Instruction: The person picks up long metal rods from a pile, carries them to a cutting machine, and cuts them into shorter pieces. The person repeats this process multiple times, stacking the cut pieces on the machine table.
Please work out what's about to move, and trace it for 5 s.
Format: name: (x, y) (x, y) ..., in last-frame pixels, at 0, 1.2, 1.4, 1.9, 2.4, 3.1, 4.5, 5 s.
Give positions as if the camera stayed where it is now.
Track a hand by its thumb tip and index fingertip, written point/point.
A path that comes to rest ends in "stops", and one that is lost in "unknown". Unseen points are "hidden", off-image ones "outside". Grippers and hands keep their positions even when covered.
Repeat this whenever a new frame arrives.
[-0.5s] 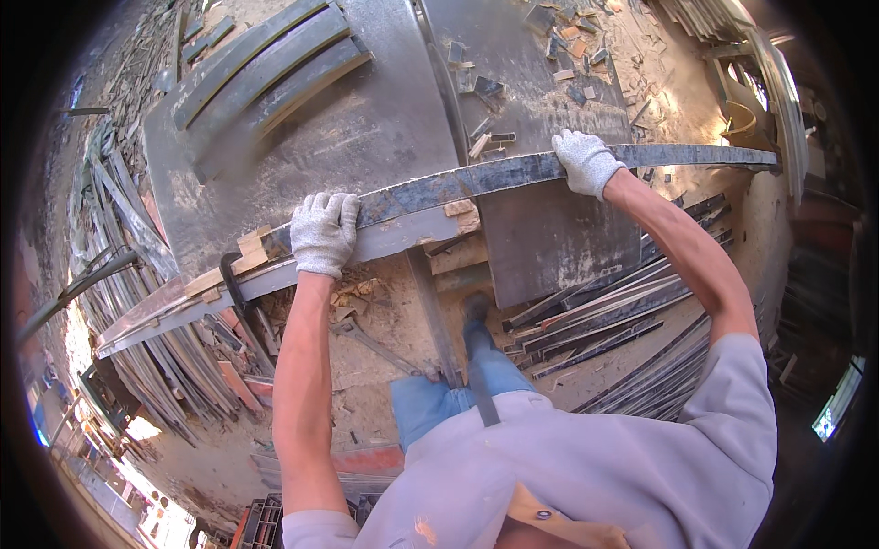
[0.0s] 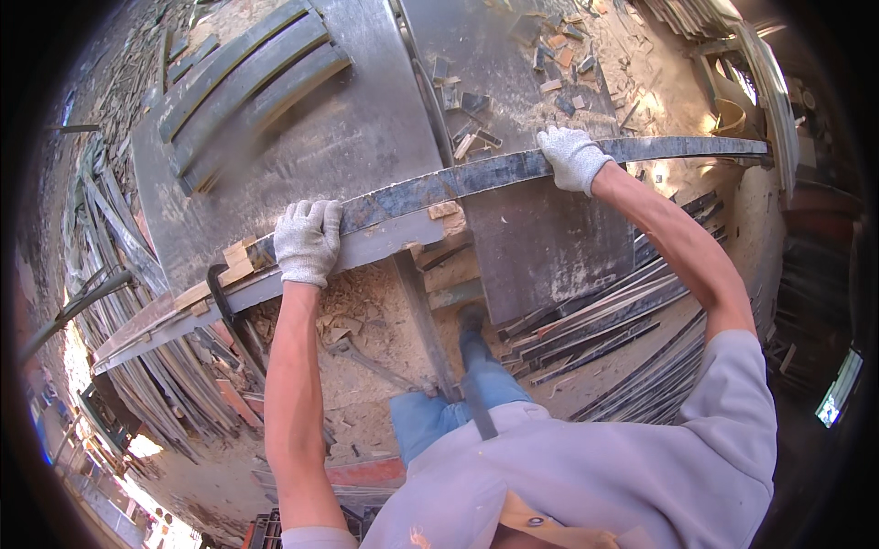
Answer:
bundle of long dark strips: (515, 166) (580, 88) (551, 39) (528, 26) (521, 29) (453, 121) (412, 138) (459, 159)
bundle of short dark strips: hidden (353, 209) (278, 104) (305, 174) (285, 159) (277, 145) stops
sliding saw table with fence: (295, 144) (287, 177) stops
left hand: (336, 207)/(330, 208) (375, 233)/(352, 202) (318, 124)/(298, 135) (304, 165)/(315, 185) (281, 162)/(297, 167) (229, 281)/(239, 279) (198, 232)/(219, 252) (244, 190)/(247, 194)
right hand: (559, 164)/(548, 148) (569, 144)/(544, 109) (548, 71)/(516, 48) (525, 60)/(493, 34) (508, 66)/(481, 48) (487, 119)/(448, 81) (522, 120)/(515, 103) (584, 170)/(575, 148)

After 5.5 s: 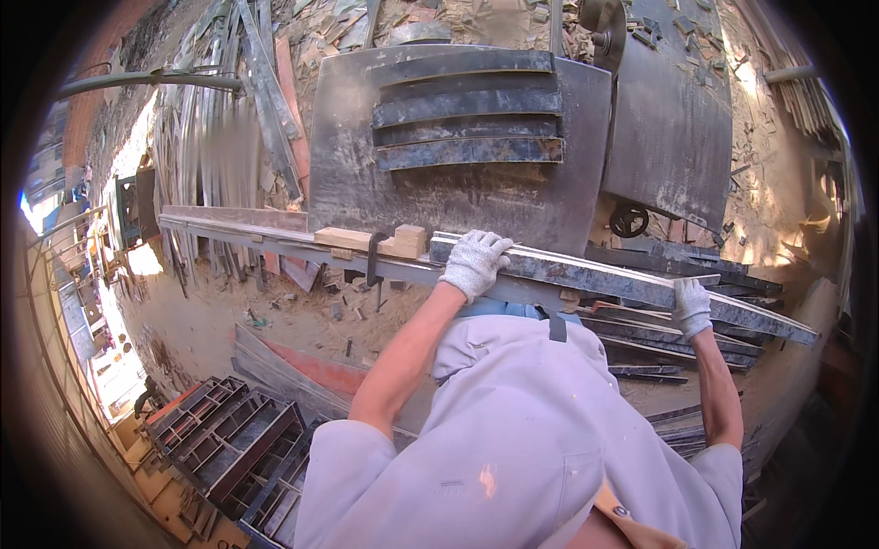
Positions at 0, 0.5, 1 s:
right hand: (678, 301)/(677, 286) (670, 303)/(668, 288) (660, 313)/(659, 291)

